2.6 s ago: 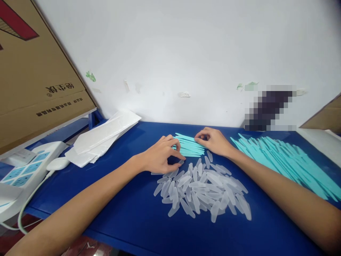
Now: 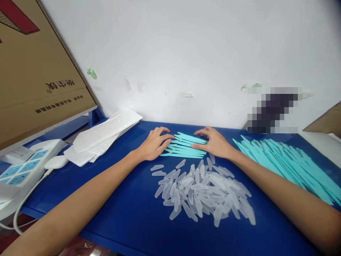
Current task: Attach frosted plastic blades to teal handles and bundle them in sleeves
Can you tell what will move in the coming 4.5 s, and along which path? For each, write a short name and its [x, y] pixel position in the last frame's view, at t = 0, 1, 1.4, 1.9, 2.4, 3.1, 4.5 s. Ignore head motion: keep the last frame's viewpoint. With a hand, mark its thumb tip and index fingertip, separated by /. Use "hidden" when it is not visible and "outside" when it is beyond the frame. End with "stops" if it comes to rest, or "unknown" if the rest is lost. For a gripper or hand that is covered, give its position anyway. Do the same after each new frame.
frosted plastic blade: [181, 164] [181, 164] [181, 164] [172, 145] [168, 131] [169, 133] [175, 136]
left hand: [171, 140]/[175, 139] [170, 140]/[175, 137] [182, 165]/[179, 161] [179, 147]/[178, 147] [169, 133]/[168, 131] [168, 133]/[169, 132] [179, 136]/[177, 136]
right hand: [191, 146]/[193, 135] [192, 148]/[191, 136] [197, 139]/[197, 139] [197, 138]/[199, 140] [199, 134]/[201, 136] [201, 136]/[200, 135] [199, 134]/[203, 135]

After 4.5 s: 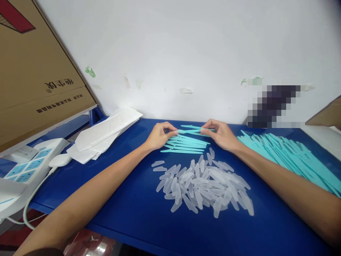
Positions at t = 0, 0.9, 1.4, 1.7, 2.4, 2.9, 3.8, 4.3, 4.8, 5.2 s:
teal plastic handle: [190, 132] [173, 125] stops
teal plastic handle: [193, 127] [206, 118] [203, 122] [199, 124] [190, 133] [190, 134] [178, 127] stops
teal plastic handle: [195, 134] [195, 134] [195, 134] [195, 134] hidden hidden [192, 132] [197, 123] stops
frosted plastic blade: [175, 132] [159, 127] stops
frosted plastic blade: hidden hidden [192, 165] [174, 134] [172, 133] [177, 134] [169, 131] [164, 129] stops
left hand: [178, 132]/[177, 133] [178, 142]/[177, 143] [189, 163]/[192, 163] [174, 138]/[172, 137] [169, 134]/[170, 136] [175, 135]/[175, 136] [171, 134]/[169, 137] [190, 165]/[193, 164] [195, 166]/[195, 165] [198, 169]/[196, 171]
right hand: [199, 130]/[203, 131] [211, 124]/[213, 126] [208, 125]/[209, 128] [203, 128]/[203, 129] [198, 133]/[196, 135] [197, 135]/[195, 136] [200, 132]/[200, 133] [205, 127]/[203, 126] stops

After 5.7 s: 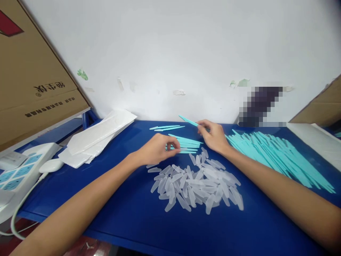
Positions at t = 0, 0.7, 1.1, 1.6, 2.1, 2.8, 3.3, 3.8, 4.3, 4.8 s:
teal plastic handle: [192, 122] [182, 131] [180, 135] [168, 127] [168, 127] [168, 127] hidden hidden hidden hidden
teal plastic handle: hidden hidden hidden [183, 139] [183, 139] [182, 137] [182, 137] [179, 132] [180, 130] [177, 132]
frosted plastic blade: [173, 148] [166, 131] [170, 135] [156, 129] [157, 131] [157, 131] hidden hidden hidden hidden
frosted plastic blade: hidden hidden hidden hidden hidden [182, 160] [165, 130] [165, 129] [163, 127] [167, 132]
left hand: [181, 151]/[179, 152] [166, 130]/[165, 131] [171, 135]/[172, 135] [156, 128]/[156, 127] [183, 157]/[188, 155] [180, 160]/[179, 160] [167, 132]/[168, 129] [164, 129]/[161, 129] [163, 128]/[160, 127] [168, 132]/[166, 132]
right hand: [199, 126]/[195, 126] [193, 134]/[189, 132] [191, 135]/[186, 133] [193, 131]/[193, 134] [192, 134]/[192, 135] [190, 138]/[192, 139] [190, 138]/[193, 140] [190, 134]/[192, 135] [191, 132]/[192, 134] [187, 132]/[188, 133]

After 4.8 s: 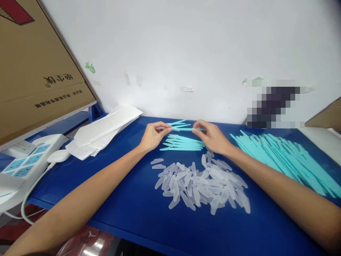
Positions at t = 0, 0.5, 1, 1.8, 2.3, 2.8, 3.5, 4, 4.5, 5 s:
teal plastic handle: hidden [189, 138] [189, 138] [196, 110] [192, 118] [192, 120] [188, 126] [186, 127] [184, 129] [184, 130]
frosted plastic blade: hidden hidden hidden hidden hidden [199, 167] [168, 124] [172, 125] [172, 128] hidden
left hand: [173, 129]/[171, 129] [165, 128]/[166, 126] [194, 163]/[201, 164] [192, 163]/[212, 167] [195, 163]/[202, 163] [198, 165]/[198, 167] [166, 126]/[165, 124] [169, 129]/[169, 126] [172, 130]/[173, 127] [173, 132]/[173, 130]
right hand: [193, 129]/[194, 131] [203, 138]/[206, 140] [198, 138]/[200, 140] [201, 122]/[204, 125] [199, 127]/[201, 130] [199, 128]/[200, 130] [202, 128]/[203, 132] [200, 129]/[201, 132] [197, 129]/[197, 130] [195, 138]/[196, 140]

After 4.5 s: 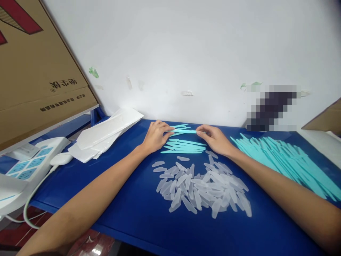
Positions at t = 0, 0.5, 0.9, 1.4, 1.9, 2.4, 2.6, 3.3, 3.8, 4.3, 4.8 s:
teal plastic handle: [185, 142] [185, 142] [191, 128] [197, 121] [189, 130] [187, 130] [185, 132] [188, 139] stops
frosted plastic blade: [183, 159] [183, 159] [186, 158] [163, 125] [166, 126] [168, 128] [172, 133] hidden hidden hidden hidden
frosted plastic blade: hidden hidden hidden [212, 154] hidden hidden hidden [212, 153] [189, 136] [176, 128] [167, 127]
left hand: [173, 133]/[174, 130] [174, 135]/[174, 133] [186, 161]/[186, 159] [165, 122]/[165, 120] [167, 122]/[167, 127] [171, 125]/[169, 129] [174, 130]/[172, 133] [176, 138]/[177, 140] [186, 142]/[183, 143] [178, 132]/[176, 138] [166, 126]/[166, 135]
right hand: [198, 132]/[197, 132] [196, 141]/[197, 143] [201, 134]/[203, 137] [209, 128]/[208, 128] [202, 132]/[201, 134] [200, 132]/[198, 134] [198, 132]/[197, 134] [205, 152]/[218, 153] [188, 134]/[193, 140] [188, 135]/[190, 140] [195, 146]/[200, 149]

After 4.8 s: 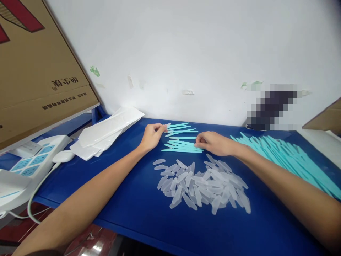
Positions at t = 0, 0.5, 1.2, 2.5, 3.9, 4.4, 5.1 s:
teal plastic handle: [186, 143] [189, 132] [188, 130] [184, 133] hidden hidden hidden
teal plastic handle: hidden hidden [186, 145] [186, 145] [189, 132] [187, 134] [185, 136]
left hand: [167, 125]/[166, 134] [165, 125]/[164, 134] [170, 126]/[167, 136] [171, 130]/[172, 129] [169, 131]/[171, 133] [171, 133]/[173, 134] [182, 159]/[179, 157]
right hand: [195, 145]/[200, 148] [199, 137]/[201, 139] [200, 132]/[204, 135] [198, 136]/[199, 137] [203, 136]/[203, 138] [200, 137]/[201, 139] [194, 148]/[196, 149]

